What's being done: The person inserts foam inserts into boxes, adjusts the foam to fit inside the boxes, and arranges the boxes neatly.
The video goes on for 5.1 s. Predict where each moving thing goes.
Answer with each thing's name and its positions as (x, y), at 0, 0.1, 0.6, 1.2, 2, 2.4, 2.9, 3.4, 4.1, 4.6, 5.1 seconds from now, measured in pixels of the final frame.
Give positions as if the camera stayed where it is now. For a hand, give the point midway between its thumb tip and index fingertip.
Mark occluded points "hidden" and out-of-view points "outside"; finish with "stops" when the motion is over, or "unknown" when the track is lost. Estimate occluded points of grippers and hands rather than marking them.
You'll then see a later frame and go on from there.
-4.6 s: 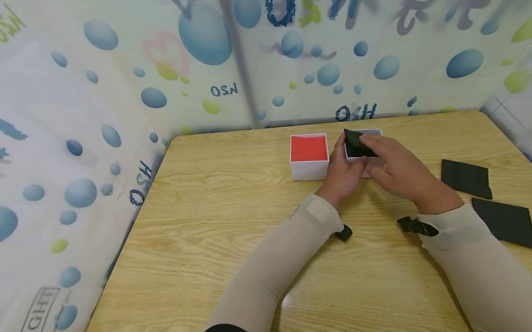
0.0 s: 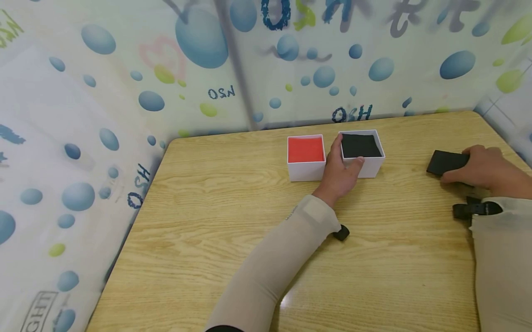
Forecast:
black foam insert: hidden (448, 165) (438, 139) (383, 140) (363, 144) (361, 143) (360, 144) (358, 144) stops

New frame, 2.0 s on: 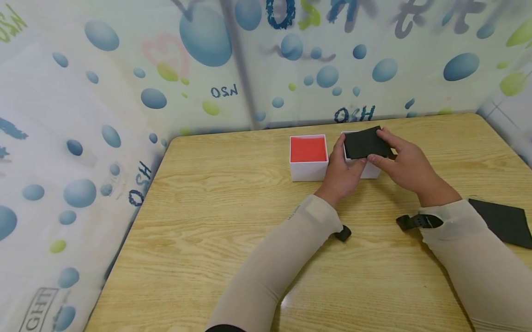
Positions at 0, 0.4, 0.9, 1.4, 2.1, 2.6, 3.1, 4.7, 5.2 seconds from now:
right hand: (368, 142) (368, 142) (370, 141) (363, 155) (361, 160) (362, 160) (375, 153) unknown

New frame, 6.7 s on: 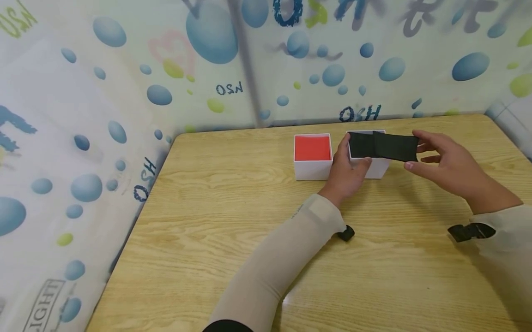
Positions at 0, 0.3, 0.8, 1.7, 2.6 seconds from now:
black foam insert: (396, 147) (380, 143) (371, 144) (371, 143) hidden
right hand: (404, 148) (388, 142) (380, 139) (377, 139) unknown

